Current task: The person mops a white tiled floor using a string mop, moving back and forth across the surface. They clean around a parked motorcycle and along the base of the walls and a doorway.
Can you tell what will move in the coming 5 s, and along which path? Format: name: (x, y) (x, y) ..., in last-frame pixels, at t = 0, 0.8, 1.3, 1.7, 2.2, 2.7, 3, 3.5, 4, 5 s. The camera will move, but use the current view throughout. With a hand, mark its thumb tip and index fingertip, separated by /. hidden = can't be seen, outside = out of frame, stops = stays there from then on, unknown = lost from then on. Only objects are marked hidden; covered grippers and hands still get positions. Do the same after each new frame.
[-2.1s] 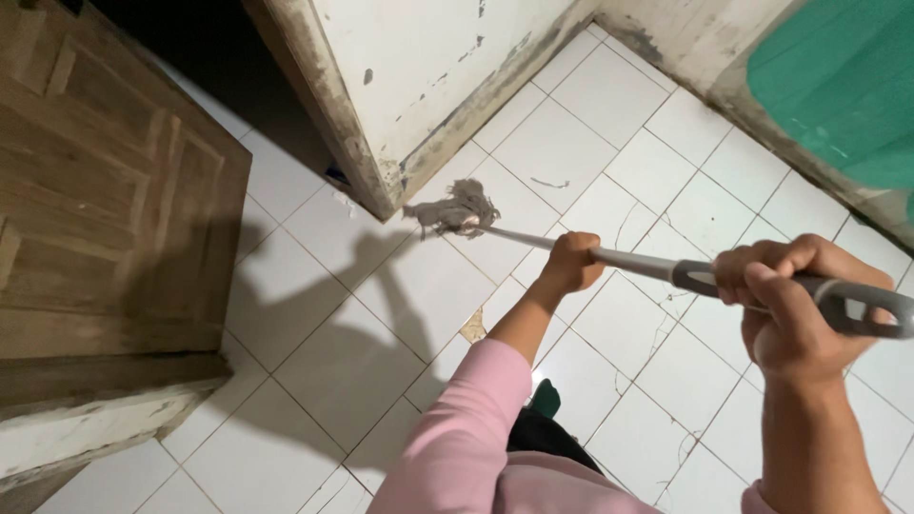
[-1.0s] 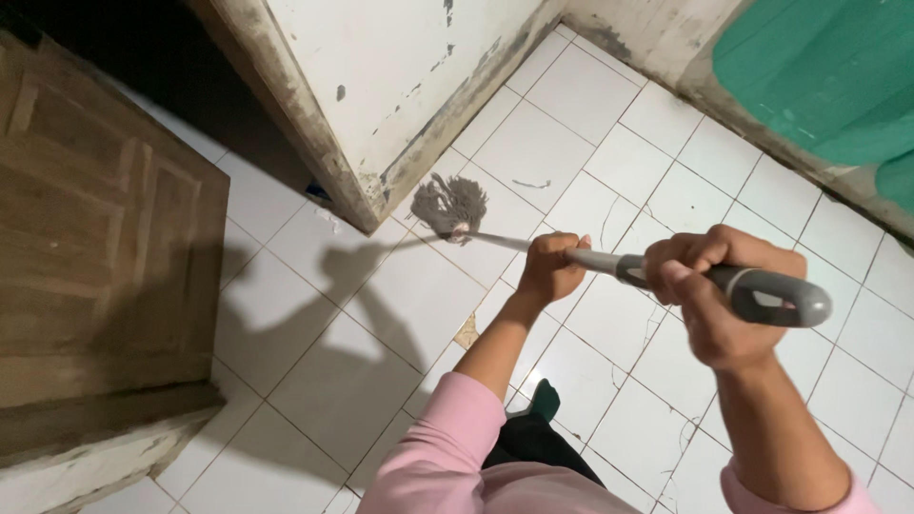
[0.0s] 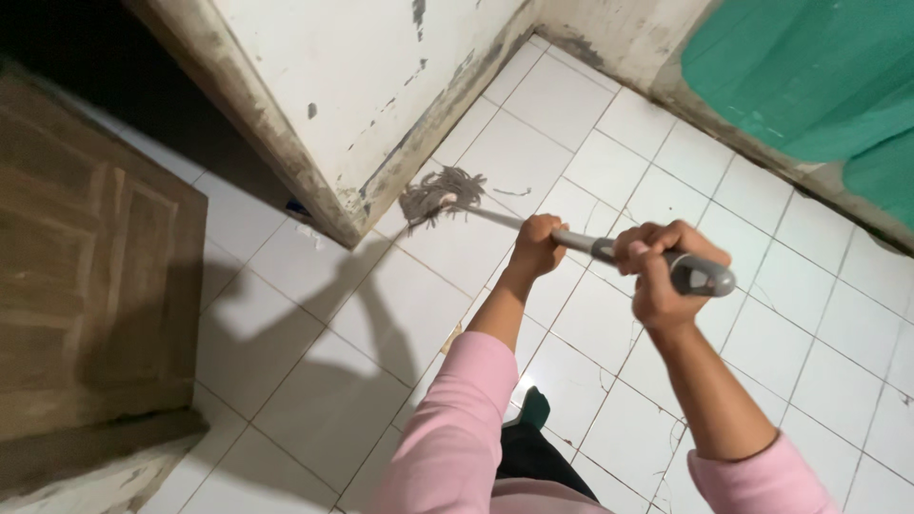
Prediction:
gray string mop with metal handle: (570, 240) (586, 260) (484, 271) (494, 296) (661, 266) (674, 286) (577, 293) (434, 359) (624, 286) (611, 222)
left hand: (569, 227)/(556, 242) (573, 249)/(557, 264) (470, 275)/(464, 281) (491, 298)/(484, 305) (654, 261)/(631, 272) (656, 287)/(642, 295) (560, 294)/(550, 299) (430, 359)/(428, 358) (604, 284)/(598, 288) (583, 221)/(583, 227)
right hand: (646, 242)/(658, 264) (673, 270)/(685, 292) (565, 245)/(584, 256) (591, 264)/(619, 271) (797, 272)/(822, 293) (841, 288)/(854, 287) (716, 280)/(727, 289) (505, 324)/(523, 325) (792, 265)/(807, 279) (711, 227)/(737, 233)

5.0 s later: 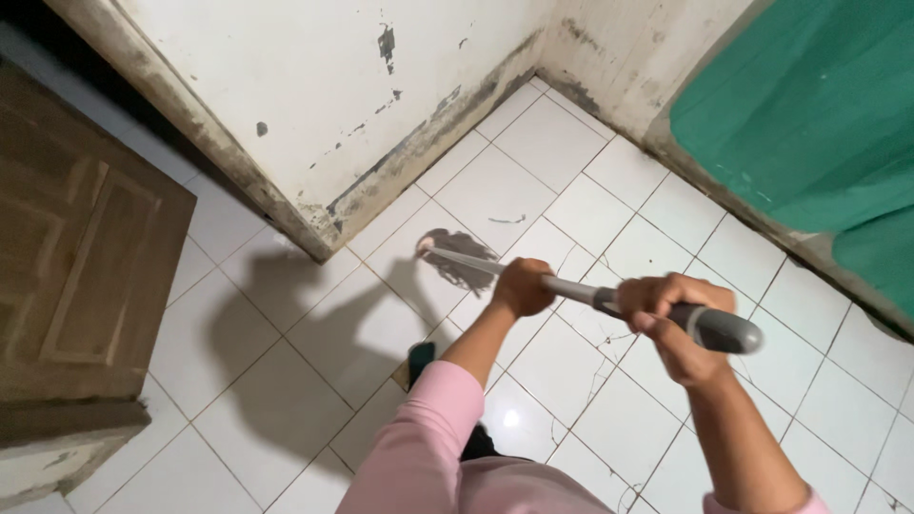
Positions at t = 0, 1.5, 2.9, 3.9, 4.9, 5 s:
gray string mop with metal handle: (564, 287) (510, 222) (801, 351) (604, 261) (649, 271) (627, 272)
left hand: (550, 278)/(550, 284) (510, 233)/(504, 243) (786, 371)/(774, 371) (584, 278)/(580, 279) (616, 289)/(609, 295) (602, 290)/(593, 296)
right hand: (640, 315)/(665, 326) (552, 214)/(569, 213) (851, 370)/(869, 383) (767, 231)/(774, 246) (826, 246)/(829, 268) (805, 239)/(806, 262)

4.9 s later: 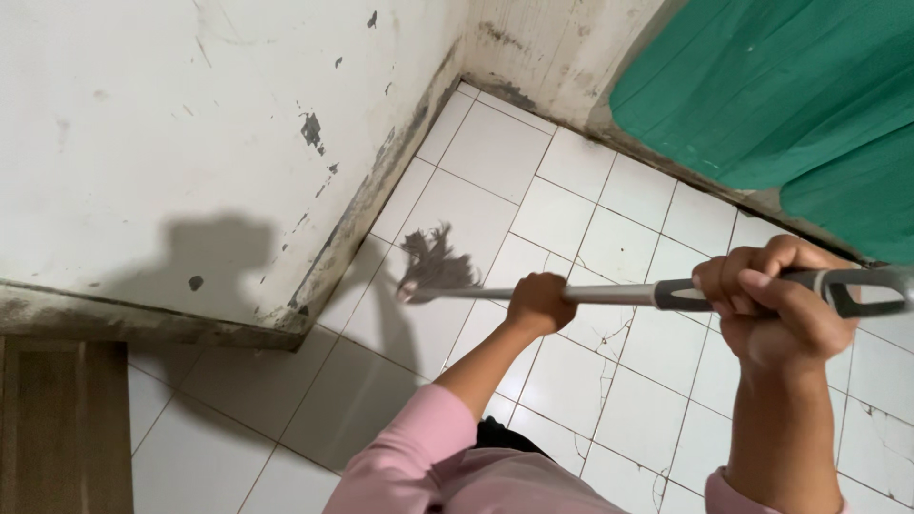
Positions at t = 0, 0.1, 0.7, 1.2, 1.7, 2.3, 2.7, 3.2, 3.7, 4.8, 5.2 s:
gray string mop with metal handle: (597, 294) (576, 300) (524, 266) (483, 237) (457, 170) (450, 82) (451, 69) (532, 113) (569, 157) (588, 168) (541, 121)
left hand: (567, 299)/(561, 305) (554, 304)/(546, 311) (517, 252)/(511, 265) (480, 228)/(471, 252) (471, 174)/(457, 190) (466, 106)/(453, 123) (470, 106)/(457, 111) (536, 157)/(528, 159) (568, 200)/(560, 201) (592, 214)/(585, 215) (544, 169)/(533, 170)
right hand: (764, 282)/(771, 306) (743, 275)/(748, 299) (591, 288)/(599, 301) (542, 220)/(559, 236) (468, 155)/(480, 165) (458, 35)/(470, 40) (441, 29)/(451, 22) (547, 52)/(550, 54) (566, 101)/(571, 99) (584, 108)/(588, 108) (543, 71)/(552, 69)

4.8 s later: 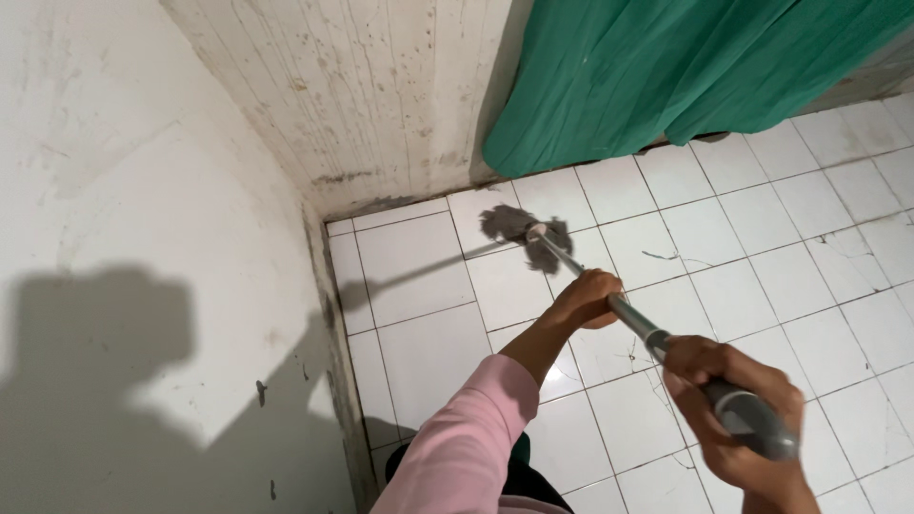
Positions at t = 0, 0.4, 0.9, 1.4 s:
gray string mop with metal handle: (628, 316) (540, 291) (463, 281) (496, 276)
left hand: (616, 300)/(610, 304) (535, 281)/(525, 287) (458, 267)/(453, 276) (476, 260)/(480, 287)
right hand: (673, 368)/(693, 385) (588, 342)/(613, 355) (514, 318)/(541, 318) (597, 225)/(627, 230)

